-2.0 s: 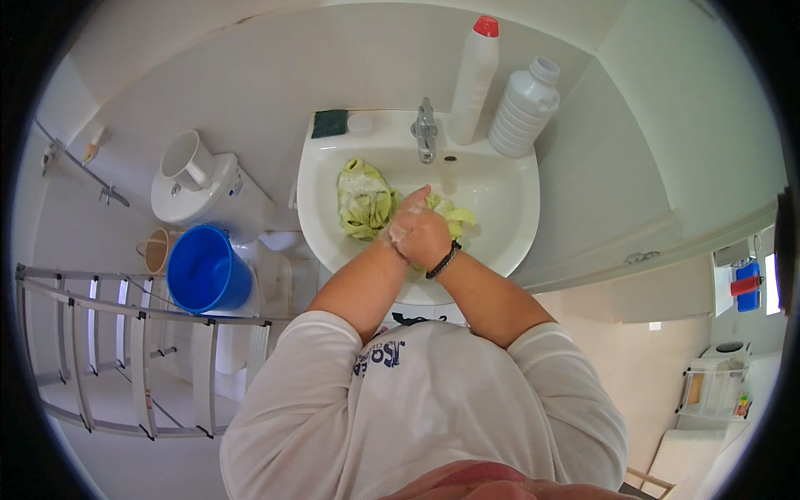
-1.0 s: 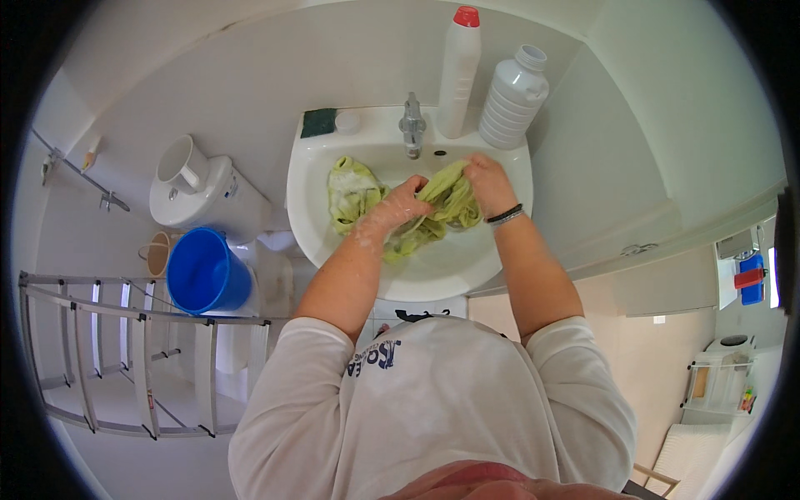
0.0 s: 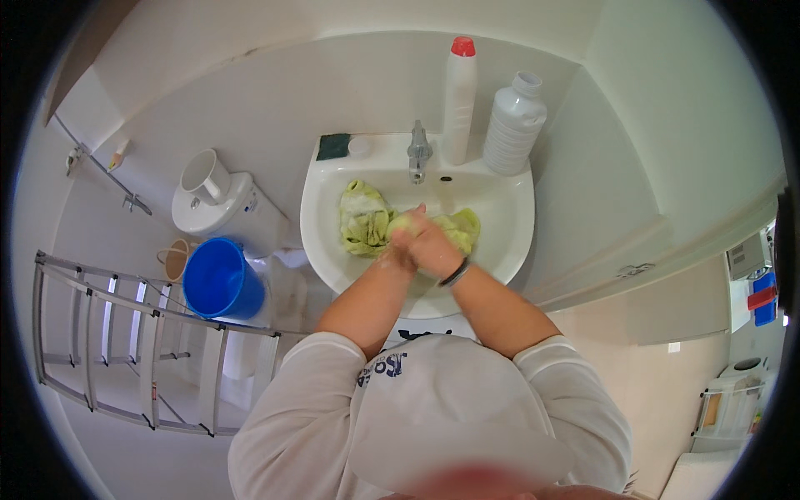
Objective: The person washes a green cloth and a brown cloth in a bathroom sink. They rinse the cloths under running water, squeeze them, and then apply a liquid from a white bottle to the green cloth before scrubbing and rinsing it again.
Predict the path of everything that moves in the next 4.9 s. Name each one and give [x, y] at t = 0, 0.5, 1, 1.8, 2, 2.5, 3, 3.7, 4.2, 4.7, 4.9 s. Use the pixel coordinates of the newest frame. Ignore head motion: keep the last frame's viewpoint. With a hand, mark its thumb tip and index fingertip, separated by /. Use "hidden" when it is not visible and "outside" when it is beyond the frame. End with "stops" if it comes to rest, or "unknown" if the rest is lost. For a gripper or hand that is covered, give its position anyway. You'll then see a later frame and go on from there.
light green cloth: [452, 230] [444, 231] [442, 232] [437, 240] [442, 238] [430, 241] [424, 219] [434, 262] [437, 261] [439, 241] [440, 239]
right hand: [407, 224]/[407, 223] [395, 225]/[410, 228] [397, 224]/[410, 223] [400, 221]/[410, 223] [398, 230]/[403, 229] [442, 214]/[429, 194] [474, 206]/[464, 185] [418, 209]/[431, 214] [420, 209]/[428, 209] [456, 217]/[459, 199] [453, 218]/[456, 211]

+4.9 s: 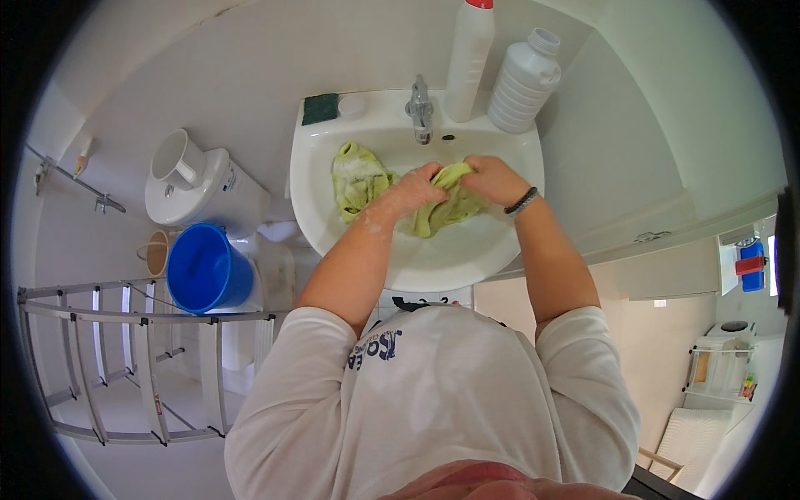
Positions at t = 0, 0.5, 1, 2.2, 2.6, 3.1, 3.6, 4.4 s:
light green cloth: [446, 203] [443, 185] hidden [455, 203] [492, 134] [461, 178] [442, 219] [439, 195]
left hand: [446, 191]/[446, 176] [396, 143]/[409, 142] [434, 160]/[447, 165] [458, 172]/[462, 172] [444, 180]/[437, 168] [421, 147]/[447, 155] [432, 162]/[446, 165] [437, 162]/[436, 162]
right hand: [462, 180]/[463, 172] [482, 184]/[480, 173] [409, 180]/[426, 177] [467, 185]/[453, 150] [523, 98]/[529, 59] [490, 156]/[477, 138] [426, 164]/[438, 169] [462, 160]/[465, 145]

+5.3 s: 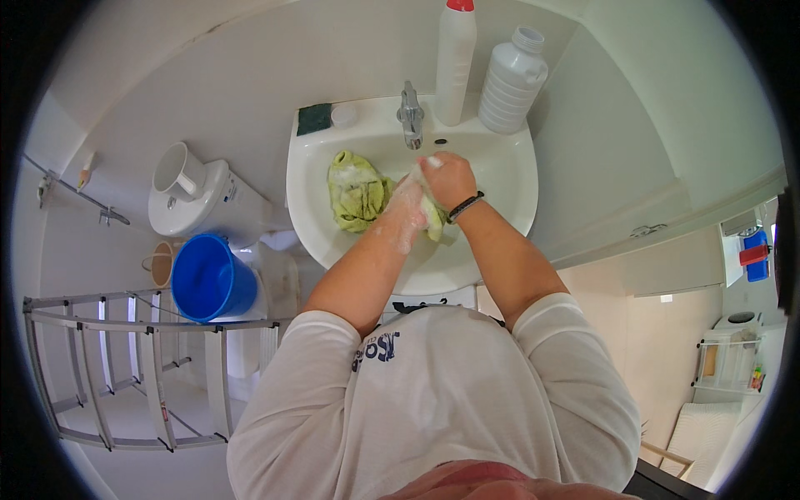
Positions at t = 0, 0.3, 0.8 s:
light green cloth: [430, 212] [446, 195] [422, 198]
left hand: [424, 167]/[433, 167] [422, 165]/[433, 167] [394, 160]/[415, 167]
right hand: [416, 165]/[430, 170] [409, 182]/[415, 181] [447, 184]/[450, 175]

